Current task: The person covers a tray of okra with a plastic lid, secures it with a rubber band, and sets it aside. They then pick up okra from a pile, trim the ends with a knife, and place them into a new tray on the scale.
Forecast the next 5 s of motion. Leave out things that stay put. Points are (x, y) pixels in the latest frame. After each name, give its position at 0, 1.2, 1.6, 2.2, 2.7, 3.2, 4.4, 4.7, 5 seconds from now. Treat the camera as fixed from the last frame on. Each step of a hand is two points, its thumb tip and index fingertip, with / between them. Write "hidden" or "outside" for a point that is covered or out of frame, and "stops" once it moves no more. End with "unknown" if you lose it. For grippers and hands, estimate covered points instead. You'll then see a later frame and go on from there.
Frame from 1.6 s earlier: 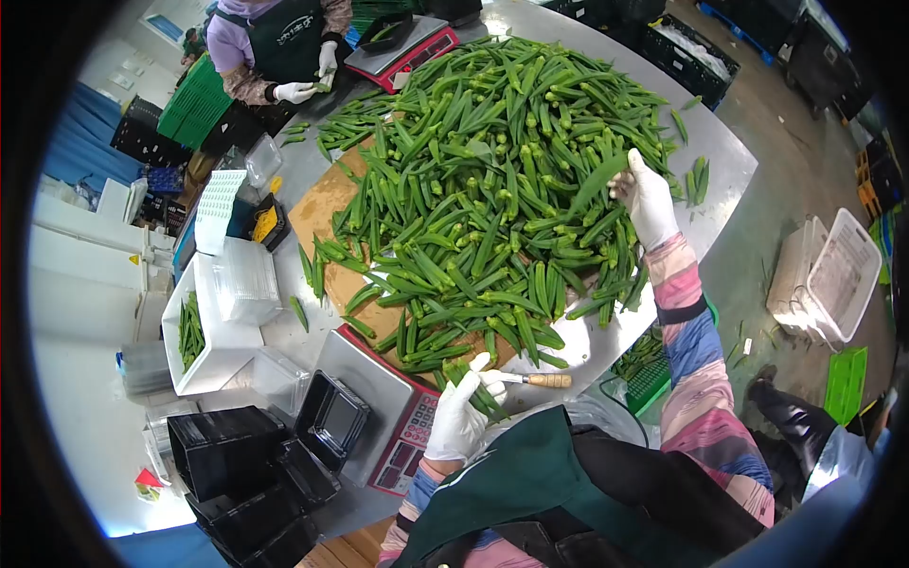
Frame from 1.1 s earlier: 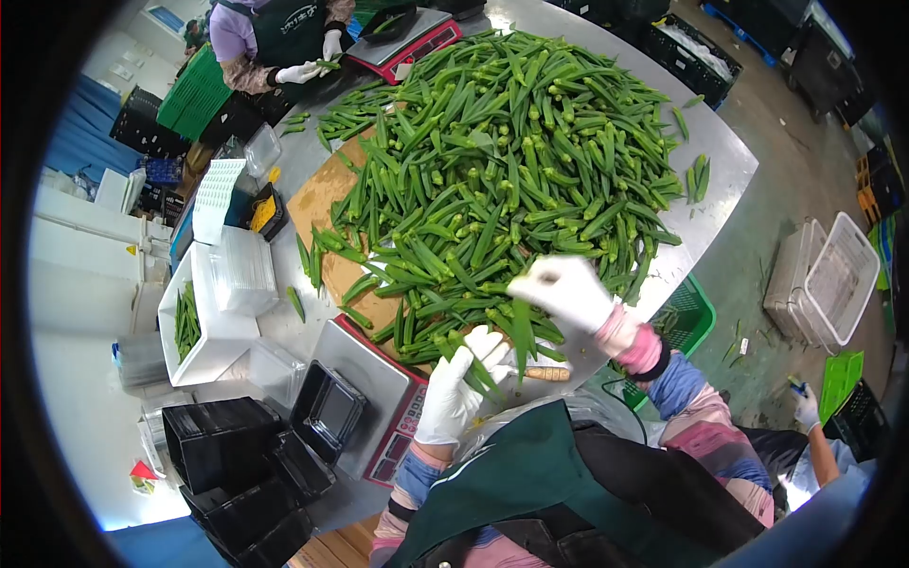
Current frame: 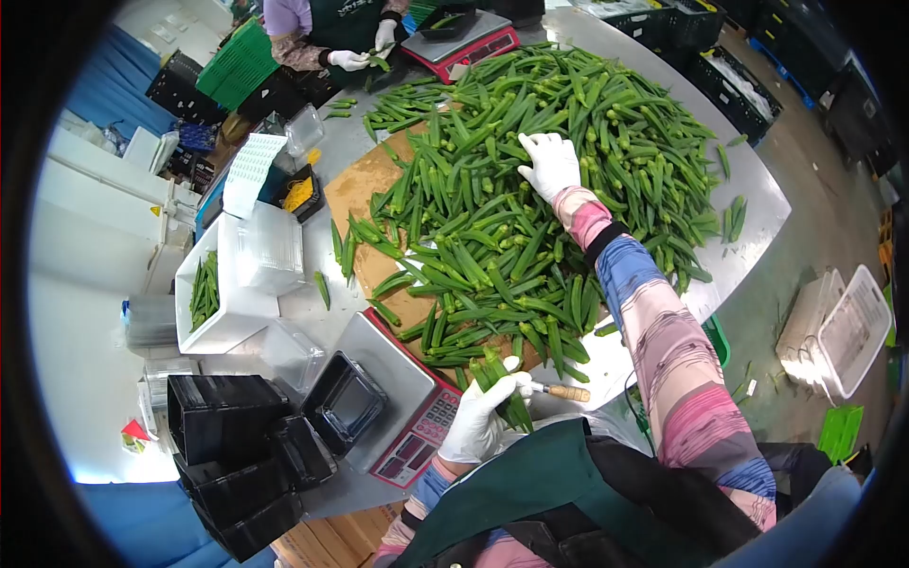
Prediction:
bunch of green okra: (501, 388) (496, 388) (476, 380) (462, 395) (464, 392) (441, 387) (449, 389) (451, 394) (451, 400)
green okra pod: hidden (558, 251) (496, 289) hidden hidden hidden hidden hidden hidden
left hand: (509, 381)/(513, 364) (501, 378)/(506, 362) (500, 377)/(486, 358) (478, 386)/(477, 365) (471, 383)/(478, 365) (443, 379)/(449, 364) (450, 381)/(457, 367) (453, 383)/(468, 370) (453, 389)/(465, 374)
right hand: (519, 168)/(520, 138) (572, 244)/(557, 248) (518, 337)/(517, 307) (469, 275)/(476, 256) (492, 261)/(476, 259) (475, 325)/(464, 318) (532, 327)/(521, 309) (506, 279)/(507, 253) (509, 275)/(505, 260)

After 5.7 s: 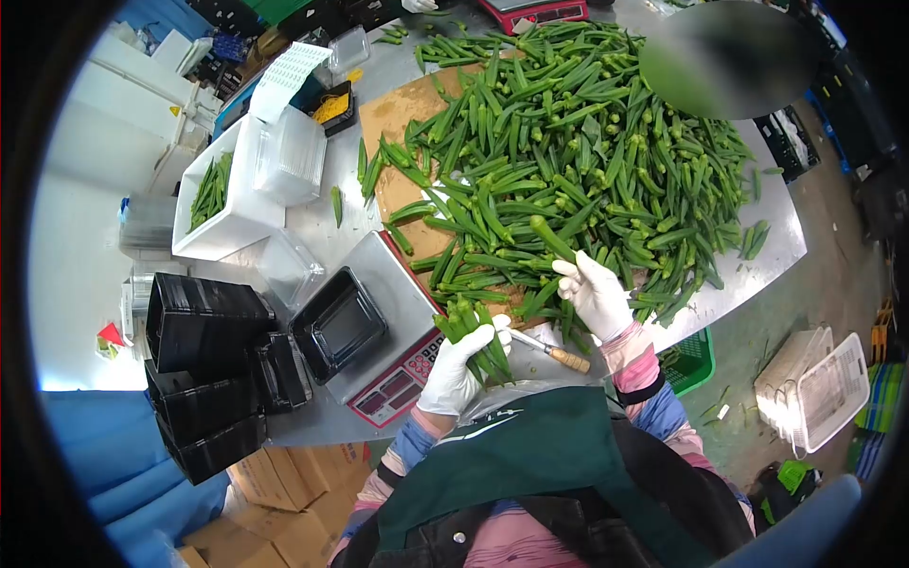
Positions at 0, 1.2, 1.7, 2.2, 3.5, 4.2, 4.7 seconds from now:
bunch of green okra: (473, 335) (457, 331) (461, 330) (456, 317) (492, 320) (495, 335) (497, 338)
green okra pod: hidden (486, 209) (512, 223) (489, 278) hidden hidden hidden
left hand: (484, 330)/(491, 317) (472, 327)/(479, 314) (471, 326)/(480, 310) (415, 306)/(467, 284) (516, 344)/(495, 298) (512, 341)/(513, 309) (512, 341)/(511, 312)
right hand: (584, 254)/(562, 254) (526, 220)/(518, 231) (549, 241)/(535, 256) (529, 312)/(517, 314) (490, 328)/(492, 310) (616, 290)/(621, 289) (598, 307)/(599, 298)

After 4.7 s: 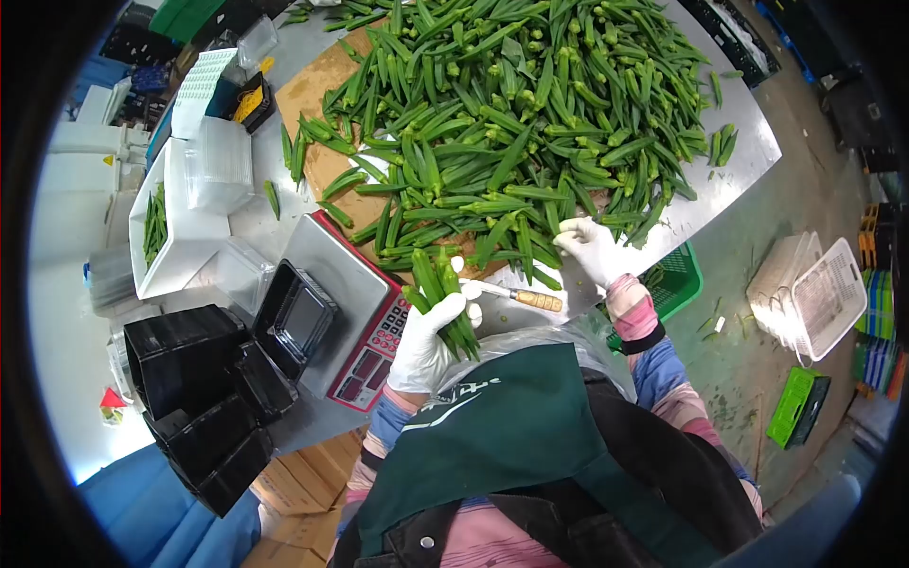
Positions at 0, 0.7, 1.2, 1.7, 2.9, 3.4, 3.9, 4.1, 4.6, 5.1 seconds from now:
bunch of green okra: (442, 298) (447, 296) (442, 300) (435, 299) (300, 318) stops
green okra pod: hidden hidden (549, 198) (450, 276) hidden hidden hidden hidden hidden hidden
green okra pod: hidden hidden hidden hidden (559, 217) (561, 216) (499, 269) (486, 275) (467, 276) (447, 271)
left hand: (457, 299)/(455, 266) (465, 298)/(463, 270) (455, 298)/(457, 270) (429, 285)/(452, 254) (301, 322)/(271, 293) (375, 297)/(356, 273) (491, 309)/(482, 279) (482, 305)/(477, 287) (440, 293)/(434, 275) (429, 276)/(398, 237)
right hand: (557, 239)/(557, 229) (534, 225)/(557, 226) (569, 237)/(539, 243) (492, 312)/(484, 275) (561, 205)/(570, 205) (568, 203)/(555, 208) (510, 258)/(510, 263) (489, 269)/(495, 276) (492, 268)/(480, 264) (482, 285)/(469, 273)

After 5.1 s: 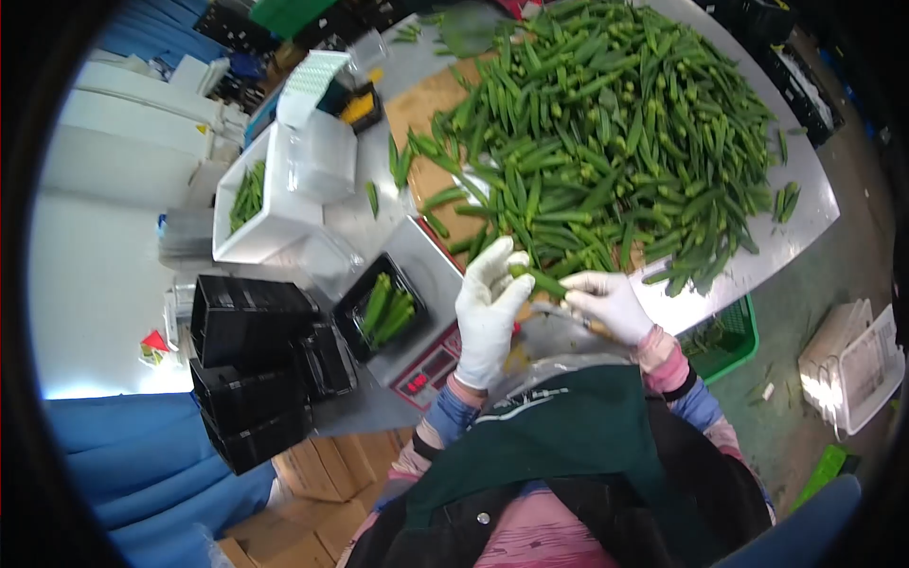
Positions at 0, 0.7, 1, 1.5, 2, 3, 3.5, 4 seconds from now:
green okra pod: (541, 281) (623, 300) hidden hidden hidden hidden hidden hidden
green okra pod: hidden hidden hidden (608, 187) (634, 229) hidden hidden hidden
left hand: (527, 281)/(505, 244) (554, 297)/(538, 262) (559, 303)/(552, 275) (545, 302)/(541, 284) (561, 301)/(559, 284) (554, 293)/(551, 282) (554, 289)/(553, 280) (552, 299)/(549, 287)
right hand: (567, 299)/(557, 288) (653, 312)/(646, 307) (695, 242)/(693, 233) (634, 204)/(636, 193) (654, 248)/(635, 252) (646, 73)/(677, 72) (605, 78)/(621, 53) (543, 181)/(537, 140)

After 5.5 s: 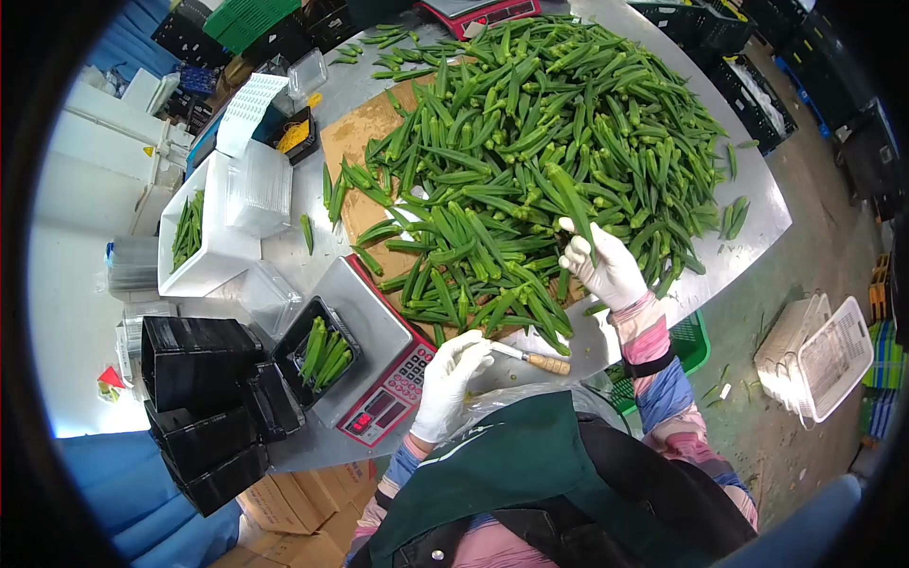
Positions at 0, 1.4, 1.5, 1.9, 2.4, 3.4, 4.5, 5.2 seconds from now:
bunch of green okra: (572, 206) (433, 351) (434, 349) (439, 352) (440, 346) (471, 352) (439, 342) (447, 344)
green okra pod: hidden (483, 164) (491, 159) (474, 256) (458, 340) hidden hidden hidden
left hand: (478, 352)/(479, 335) (458, 345)/(465, 342) (458, 347)/(467, 342) (437, 327)/(457, 312) (440, 333)/(451, 319) (473, 350)/(491, 339) (448, 336)/(450, 314) (457, 335)/(460, 317)
right hand: (591, 228)/(560, 223) (499, 184)/(502, 171) (501, 186)/(495, 183) (502, 279)/(492, 282) (488, 303)/(487, 298) (483, 322)/(475, 316) (504, 236)/(509, 225) (563, 263)/(551, 267)

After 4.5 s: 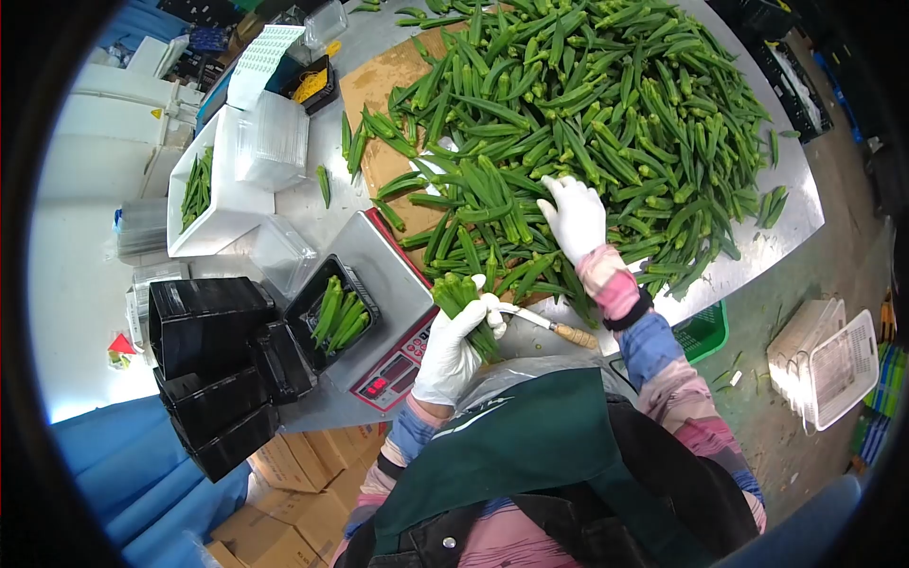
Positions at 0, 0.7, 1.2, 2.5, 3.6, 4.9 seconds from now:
green okra pod: hidden (565, 200) (456, 228) stops
right hand: (542, 198)/(547, 186) (605, 233)/(591, 235) (581, 222)/(585, 209) (525, 190)/(520, 177) (497, 292)/(496, 277) (515, 308)/(510, 314)

